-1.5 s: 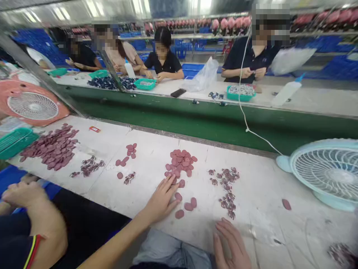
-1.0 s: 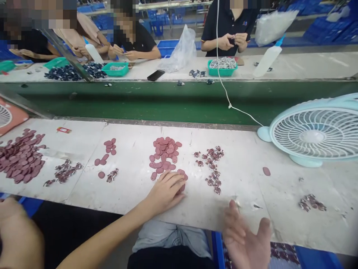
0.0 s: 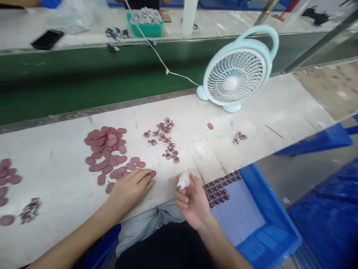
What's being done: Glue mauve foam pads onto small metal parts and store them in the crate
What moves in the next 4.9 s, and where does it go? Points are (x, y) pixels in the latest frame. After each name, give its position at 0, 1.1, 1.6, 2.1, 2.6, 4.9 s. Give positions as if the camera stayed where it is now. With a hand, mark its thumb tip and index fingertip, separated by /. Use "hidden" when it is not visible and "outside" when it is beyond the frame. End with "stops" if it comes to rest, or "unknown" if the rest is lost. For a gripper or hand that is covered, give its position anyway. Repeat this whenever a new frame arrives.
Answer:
translucent glue bottle: (184, 180) (177, 174) (189, 173) (176, 184) (176, 180) (190, 202)
mauve oval foam pad: (152, 173) hidden (147, 187) (161, 197) (159, 198) (158, 200)
left hand: (152, 181)/(154, 176) (165, 205)/(171, 197) (143, 190)/(148, 184) (161, 197)/(161, 195) (161, 202)/(171, 210) (155, 205)/(159, 192)
right hand: (191, 174)/(180, 179) (183, 168)/(174, 169) (196, 168)/(185, 169) (177, 184)/(168, 180) (178, 179)/(168, 176) (181, 200)/(177, 185)

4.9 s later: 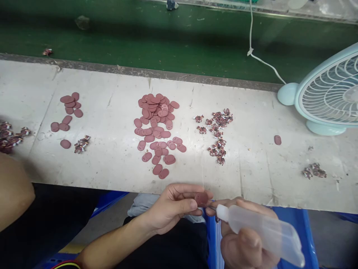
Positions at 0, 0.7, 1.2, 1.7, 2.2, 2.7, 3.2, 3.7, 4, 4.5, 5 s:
translucent glue bottle: (260, 232) (274, 175) (274, 175) (274, 175) (274, 175) (274, 175) (274, 175) (274, 175) (274, 175) (274, 175) (282, 187)
mauve oval foam pad: (202, 199) (187, 185) (191, 186) (198, 195) (199, 192) (219, 192) (301, 242) (250, 220) (250, 218) hidden hidden
mauve oval foam pad: (181, 148) (181, 148) (181, 148) (181, 148) (181, 148) (181, 148) (184, 159) (188, 175) (186, 175) (183, 182) (202, 196)
small metal part: (221, 160) (221, 160) (218, 184) (206, 194) (207, 190) (229, 193) (310, 249) (255, 224) (255, 223) hidden hidden
left hand: (198, 203)/(203, 189) (181, 187)/(186, 178) (189, 188)/(191, 179) (196, 202)/(194, 197) (196, 197)/(196, 193) (202, 192)/(204, 180) (191, 156)/(195, 155) (196, 180)/(204, 176) (195, 178)/(200, 166) (187, 185)/(191, 174) (200, 198)/(208, 189)
right hand: (250, 224)/(236, 197) (230, 169)/(229, 163) (218, 185)/(216, 181) (204, 200)/(201, 193) (204, 197)/(204, 191) (231, 197)/(230, 191) (306, 246)/(306, 243) (251, 218)/(254, 217) (250, 216)/(253, 215) (296, 223)/(279, 216) (300, 184)/(277, 174)

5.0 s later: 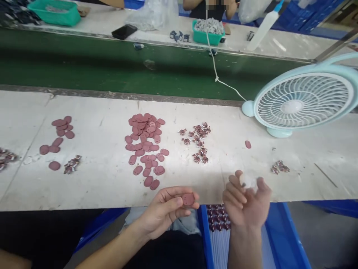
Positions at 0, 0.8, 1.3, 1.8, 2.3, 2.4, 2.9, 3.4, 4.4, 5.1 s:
translucent glue bottle: (248, 182) (229, 216) (233, 220) (239, 209) (249, 174) stops
mauve oval foam pad: (187, 199) (187, 199) (187, 199) (187, 199) (175, 191) (174, 191) (174, 192) (182, 197) (183, 196) (237, 204)
small metal part: hidden hidden hidden hidden hidden hidden (206, 169) (189, 196) (190, 195) (244, 205)
left hand: (185, 200)/(192, 191) (186, 203)/(191, 190) (185, 202)/(191, 190) (185, 201)/(190, 190) (173, 192)/(179, 184) (172, 191)/(178, 184) (172, 193)/(177, 186) (181, 203)/(180, 192) (182, 201)/(182, 202) (172, 168)/(174, 161)
right hand: (259, 177)/(242, 171) (211, 207)/(219, 196) (222, 213)/(224, 199) (234, 207)/(229, 194) (258, 178)/(247, 169) (233, 173)/(228, 170) (205, 170)/(207, 171) (188, 204)/(186, 196) (189, 204)/(188, 197) (246, 209)/(247, 204)

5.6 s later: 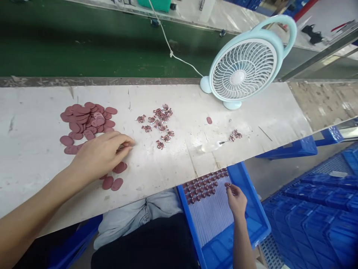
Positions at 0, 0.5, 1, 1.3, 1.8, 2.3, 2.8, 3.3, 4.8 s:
translucent glue bottle: (209, 146) (209, 146) (209, 146) (209, 146) (184, 203) (184, 202) (183, 202) (195, 190) (208, 147)
mauve oval foam pad: (228, 185) (220, 183) hidden hidden hidden hidden hidden hidden hidden
mauve oval foam pad: (126, 144) (130, 183) (138, 190) (149, 194) (145, 195) (139, 196) (139, 196) (140, 196) (137, 193)
small metal part: (231, 188) (223, 186) hidden hidden hidden hidden hidden hidden hidden
small metal part: (160, 144) (160, 144) (160, 144) (160, 144) (160, 144) (160, 144) (160, 144) (160, 144) (162, 187)
left hand: (129, 145)/(131, 145) (124, 189)/(137, 180) (134, 193)/(141, 181) (147, 196)/(154, 183) (145, 199)/(152, 183) (140, 201)/(147, 186) (138, 199)/(146, 185) (139, 200)/(147, 185) (136, 198)/(138, 186)
right hand: (229, 184)/(229, 185) (219, 183)/(221, 181) (234, 172)/(223, 170) (217, 141)/(205, 140) (171, 201)/(178, 184) unknown

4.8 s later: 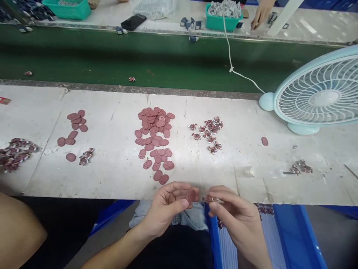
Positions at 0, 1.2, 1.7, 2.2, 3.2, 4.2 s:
mauve oval foam pad: (191, 197) (198, 198) (261, 212) (262, 234) hidden hidden
mauve oval foam pad: hidden hidden hidden (181, 187) (202, 210) (205, 198)
small metal part: (210, 200) (205, 195) (268, 216) (267, 241) hidden hidden
left hand: (190, 201)/(190, 189) (197, 208)/(198, 202) (173, 168)/(176, 166) (181, 183)/(179, 182) (200, 205)/(202, 206) (199, 212)/(209, 203)
right hand: (210, 202)/(209, 194) (206, 200)/(205, 194) (274, 215)/(271, 210) (264, 233)/(265, 234) (255, 225)/(256, 218) (207, 204)/(200, 208)

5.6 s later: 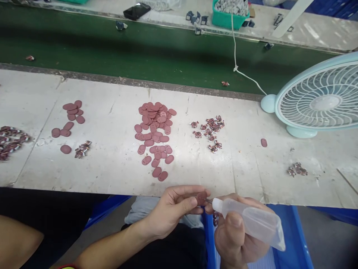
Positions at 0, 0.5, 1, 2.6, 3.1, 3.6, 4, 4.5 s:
translucent glue bottle: (249, 220) hidden hidden (255, 151) stops
mauve oval foam pad: (201, 198) (198, 197) (198, 197) hidden (158, 170) (197, 208) (200, 218) (203, 217)
small metal part: (225, 84) (225, 84) (225, 84) hidden (256, 103) (207, 206) (208, 214) (210, 214)

